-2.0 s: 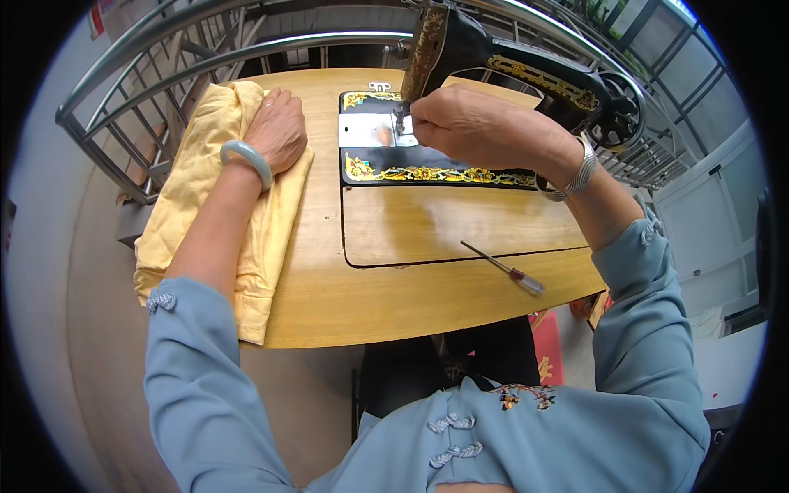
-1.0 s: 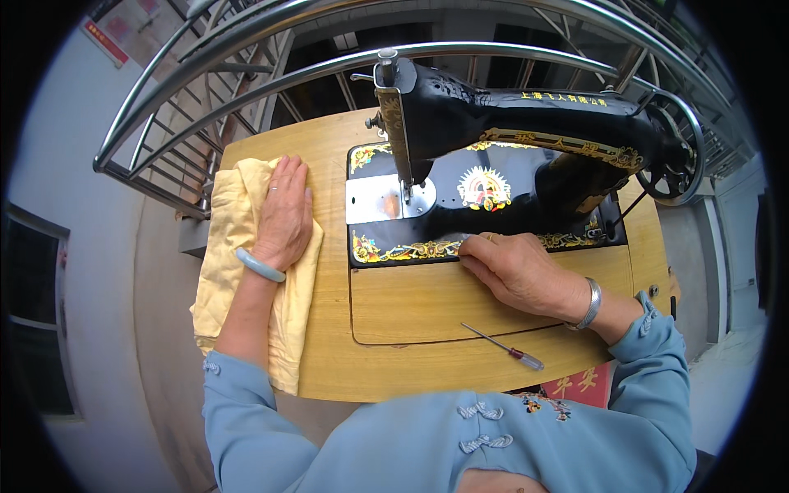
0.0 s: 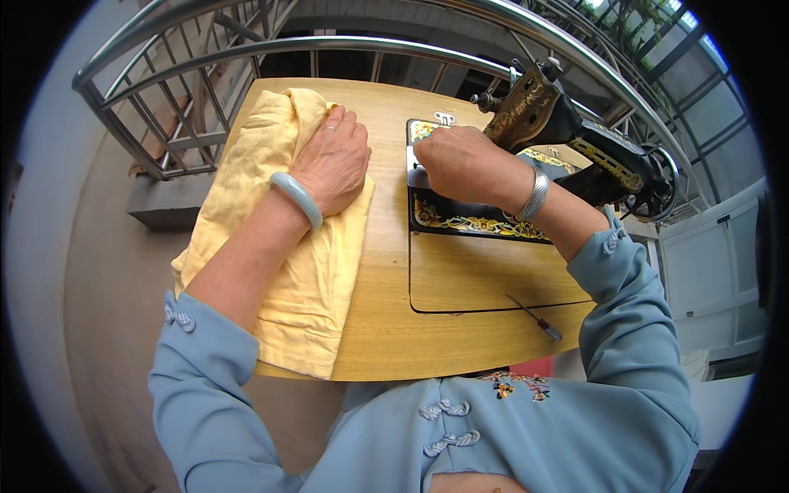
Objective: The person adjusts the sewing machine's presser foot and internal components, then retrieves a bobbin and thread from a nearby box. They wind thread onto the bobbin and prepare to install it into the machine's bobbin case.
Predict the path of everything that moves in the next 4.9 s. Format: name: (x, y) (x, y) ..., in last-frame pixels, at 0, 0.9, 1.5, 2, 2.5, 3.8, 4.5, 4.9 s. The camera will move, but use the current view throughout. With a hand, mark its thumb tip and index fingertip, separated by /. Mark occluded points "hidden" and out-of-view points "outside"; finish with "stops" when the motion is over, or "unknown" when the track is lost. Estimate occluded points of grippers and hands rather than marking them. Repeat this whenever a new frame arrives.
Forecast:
yellow folded cloth: (290, 240) (277, 227) (277, 223) (273, 221) (268, 214) (281, 205) stops
screwdriver with red and clear handle: (538, 320) (538, 320) (538, 320) (538, 320) (538, 320) (481, 212) (418, 176) (422, 182)
left hand: (363, 154)/(356, 138) (315, 127)/(259, 92) (305, 123)/(253, 100) (296, 122)/(248, 103) (285, 120)/(247, 102) (289, 131)/(240, 87) (294, 148)/(250, 99) (303, 157)/(256, 110)
right hand: (435, 165)/(440, 167) (420, 169)/(436, 178) (417, 170)/(433, 174) (466, 203)/(475, 203) (524, 251)/(529, 247) (493, 226)/(478, 216) (434, 192)/(432, 188) (428, 186)/(437, 201)

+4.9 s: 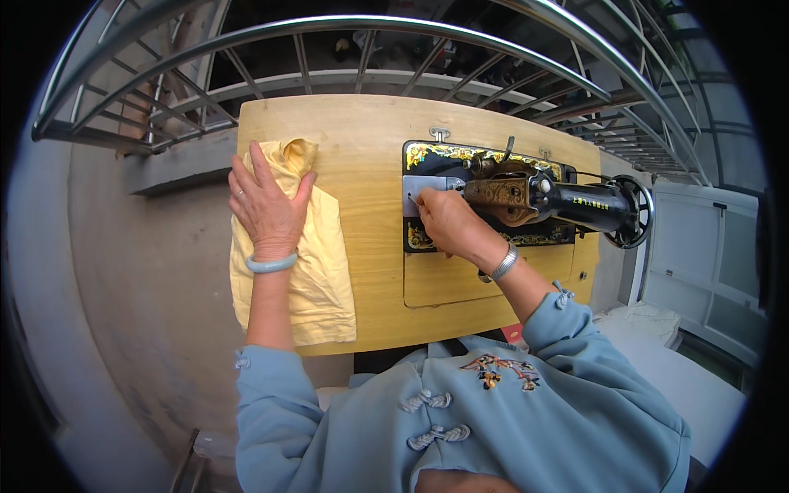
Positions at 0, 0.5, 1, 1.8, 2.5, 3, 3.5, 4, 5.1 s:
left hand: (307, 176)/(253, 144) (302, 174)/(250, 146) (304, 176)/(251, 145) (320, 179)/(267, 146) (319, 182)/(265, 148) (307, 184)/(256, 150) (287, 179)/(237, 147) unknown
right hand: (421, 205)/(427, 216) (415, 207)/(420, 222) (410, 208)/(415, 221) (420, 207)/(428, 223) (414, 209)/(419, 225) (410, 225)/(412, 240) (405, 233)/(400, 248) (410, 218)/(401, 216) (418, 232)/(422, 228)

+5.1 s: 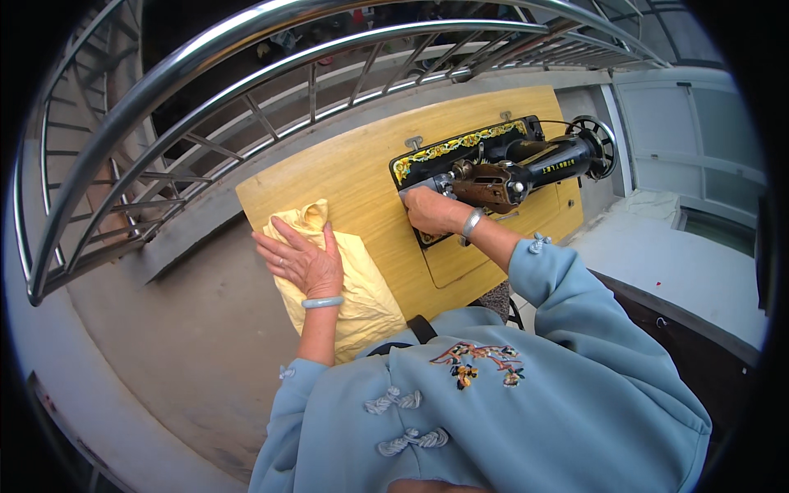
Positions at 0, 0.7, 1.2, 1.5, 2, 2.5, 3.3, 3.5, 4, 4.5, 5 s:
right hand: (422, 222)/(424, 217) (440, 230)/(439, 231) (450, 212)/(451, 216) (449, 212)/(452, 216) (433, 226)/(433, 229) (424, 217)/(423, 220) (442, 227)/(441, 224) (431, 226)/(434, 224) (438, 218)/(435, 214) stops

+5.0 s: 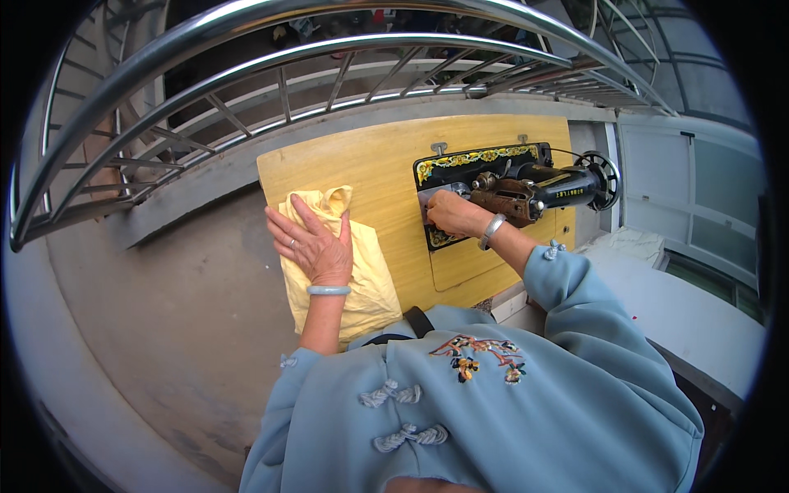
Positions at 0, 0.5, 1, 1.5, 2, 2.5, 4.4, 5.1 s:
screwdriver with red and clear handle: hidden hidden (426, 208) (429, 209) (427, 210) hidden (440, 214) hidden
right hand: (444, 230)/(443, 224) (430, 213)/(432, 224) (432, 213)/(437, 224) (432, 213)/(438, 220) (430, 216)/(436, 223) (428, 223)/(431, 228) (443, 225)/(445, 228) (432, 207)/(432, 209)

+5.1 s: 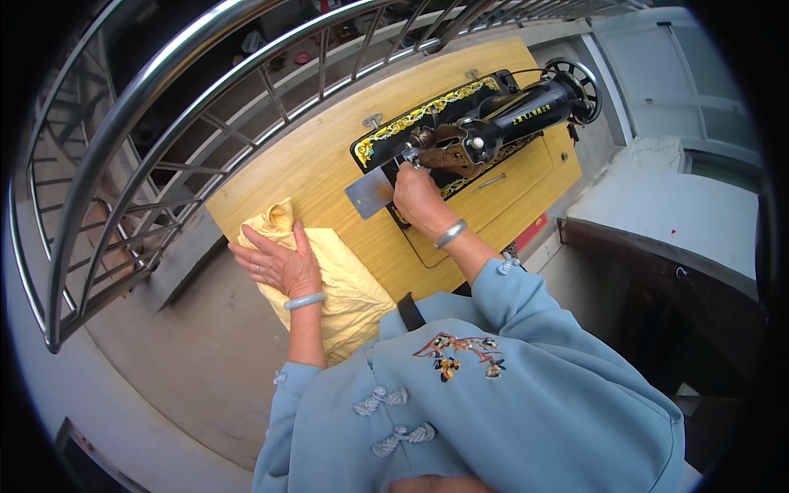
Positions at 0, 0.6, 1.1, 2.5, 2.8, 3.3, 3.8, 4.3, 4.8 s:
screwdriver with red and clear handle: hidden hidden (405, 205) (437, 195) hidden hidden hidden hidden hidden
right hand: (399, 182)/(401, 183) (400, 179)/(403, 183) (397, 190)/(392, 204) (441, 200)/(444, 207) (474, 190)/(475, 189) (503, 168)/(504, 168) (502, 164)/(495, 156) (499, 163)/(500, 159) (502, 163)/(502, 157)

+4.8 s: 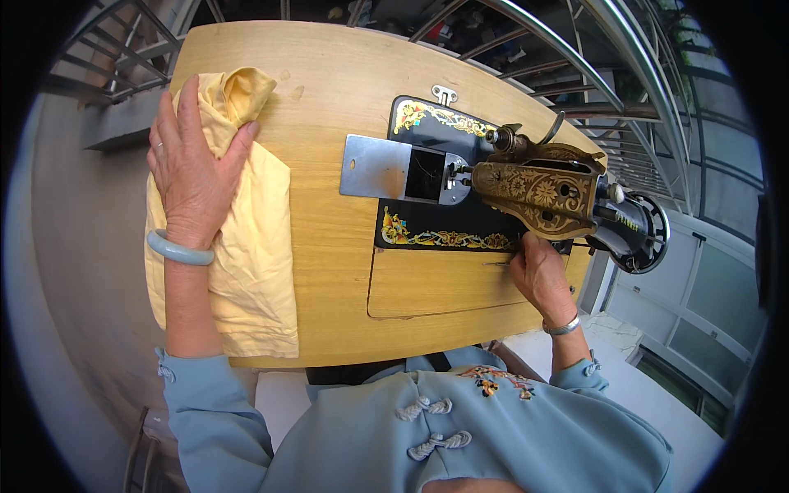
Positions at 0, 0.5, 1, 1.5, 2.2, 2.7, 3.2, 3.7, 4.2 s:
screwdriver with red and clear handle: hidden hidden (521, 235) (511, 229) (516, 223) (521, 226) (524, 270) stops
left hand: (249, 126)/(197, 77) (237, 119)/(191, 70) (230, 115)/(186, 67) (182, 131)/(126, 97) (362, 293)/(365, 276) (376, 289)/(373, 274) (388, 326)/(387, 288) (382, 328)/(386, 287) (364, 313)/(365, 277)
right hand: (522, 255)/(525, 249) (525, 254)/(530, 250) (524, 250)/(527, 247) (517, 244)/(522, 239) (519, 237)/(524, 232) (523, 239)/(528, 234) (527, 296)/(549, 272) (516, 318)/(541, 305) (513, 317)/(533, 307)

